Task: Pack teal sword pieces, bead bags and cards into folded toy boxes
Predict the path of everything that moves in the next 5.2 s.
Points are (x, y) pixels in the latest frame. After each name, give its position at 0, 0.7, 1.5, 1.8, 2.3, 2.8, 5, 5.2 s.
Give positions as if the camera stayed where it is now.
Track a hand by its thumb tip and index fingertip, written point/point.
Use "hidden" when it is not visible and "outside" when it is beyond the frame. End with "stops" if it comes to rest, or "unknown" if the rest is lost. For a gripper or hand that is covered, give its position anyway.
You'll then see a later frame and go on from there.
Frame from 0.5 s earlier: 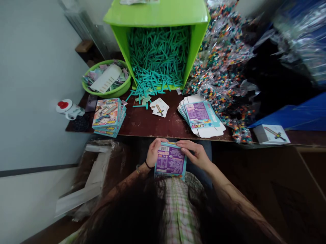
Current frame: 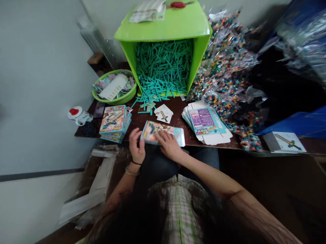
teal and purple toy box: (162, 134) (158, 135) (154, 127) (144, 128) (154, 129) stops
left hand: (143, 138)/(143, 131) (173, 147)/(174, 138) (139, 126)/(142, 132) (135, 128)/(141, 131) (146, 130)/(151, 129) (160, 136)/(161, 127) (124, 85)/(119, 84) (118, 82)/(114, 82)
right hand: (162, 143)/(156, 132) (168, 118)/(167, 119) (164, 120)/(161, 120) (170, 105)/(168, 103) (174, 94)/(174, 98) (167, 124)/(161, 123) unknown

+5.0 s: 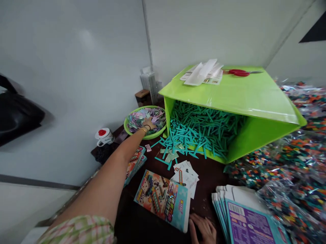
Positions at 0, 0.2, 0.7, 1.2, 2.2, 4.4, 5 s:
handful of pink and green sachets: hidden (145, 122) (167, 138) (210, 163) stops
left hand: (155, 122)/(152, 118) (151, 117)/(148, 116) (169, 133)/(171, 130) (183, 143)/(179, 143) (141, 116)/(143, 110) outside/(188, 230) (174, 226)/(179, 214)

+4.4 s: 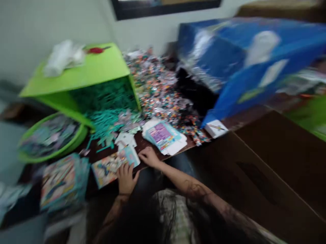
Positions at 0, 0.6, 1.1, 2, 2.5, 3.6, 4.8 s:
teal and purple toy box: (115, 165) (114, 168) (111, 162) (101, 170) (109, 164) stops
clear bag of colorful beads: hidden hidden hidden hidden hidden (135, 167) (145, 171)
left hand: (138, 168)/(136, 163) (131, 170)/(131, 163) (87, 178)/(101, 173) (88, 191)/(95, 176) (119, 176)/(122, 165) (128, 163)/(133, 160) (146, 163)/(144, 162)
right hand: (138, 155)/(137, 159) (138, 157)/(137, 159) (139, 156)/(138, 157) (131, 158)/(130, 160) (141, 155)/(139, 156) (130, 171)/(131, 158) (180, 122)/(186, 116)

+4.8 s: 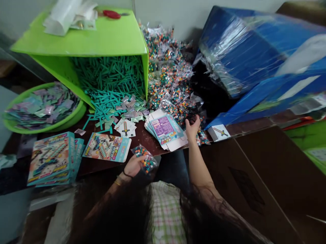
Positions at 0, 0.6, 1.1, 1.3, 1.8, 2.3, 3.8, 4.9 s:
teal and purple toy box: (107, 147) (107, 147) (107, 147) (107, 147) (107, 147) (107, 147) (103, 139) (126, 144)
clear bag of colorful beads: (146, 161) (146, 154) (140, 148) (137, 154) (113, 166) (108, 166) (131, 147) (127, 147)
black sword-shaped pegboard: (193, 114) (162, 128) (140, 142) (131, 142) (103, 155) (102, 158) (119, 140) hidden
teal plastic stick: hidden hidden hidden hidden hidden (105, 129) (125, 142) (116, 152)
left hand: (148, 154)/(145, 151) (145, 149)/(143, 147) (144, 147)/(141, 140) (135, 145)/(135, 142) (107, 157)/(107, 152) (96, 154)/(98, 152) (90, 148)/(98, 139) (107, 143)/(116, 140)
right hand: (189, 118)/(195, 113) (162, 132)/(159, 128) (148, 149)/(150, 137) (137, 160)/(138, 144) (114, 134)/(111, 135) (108, 135)/(109, 137) (128, 142)/(130, 135) (130, 137)/(135, 119)

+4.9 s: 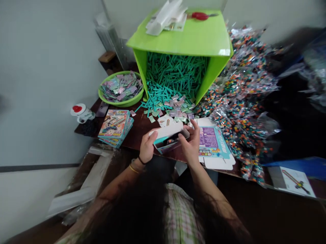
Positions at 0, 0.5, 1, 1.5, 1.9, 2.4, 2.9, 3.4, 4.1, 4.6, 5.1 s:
teal and purple toy box: (169, 138) (172, 140) (168, 140) (165, 142) (164, 142) (163, 145) (166, 142) (180, 156) (137, 135) (109, 121) (109, 121)
left hand: (160, 131)/(163, 131) (165, 133)/(166, 127) (152, 133)/(158, 129) (161, 138)/(166, 136) (161, 140)/(167, 133) (156, 149)/(159, 138) (156, 146)/(159, 142) (163, 147)/(162, 137) unknown
right hand: (177, 133)/(187, 119) (189, 134)/(183, 126) (179, 137)/(175, 134) (171, 141)/(165, 139) (167, 143)/(162, 137) (169, 145)/(162, 143) (168, 150)/(164, 142) (185, 149)/(189, 134) (250, 138)/(213, 144) unknown

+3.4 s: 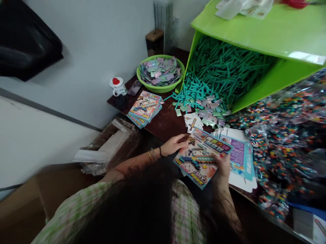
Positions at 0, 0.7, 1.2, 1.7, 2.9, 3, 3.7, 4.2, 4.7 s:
teal and purple toy box: (202, 157) (166, 122) (143, 100) stops
teal and purple toy box: (238, 157) (238, 157) (238, 157) (241, 154) (181, 140) (184, 144) (184, 155) (180, 158) (179, 160)
right hand: (214, 153)/(221, 139) (303, 170)/(250, 159) unknown

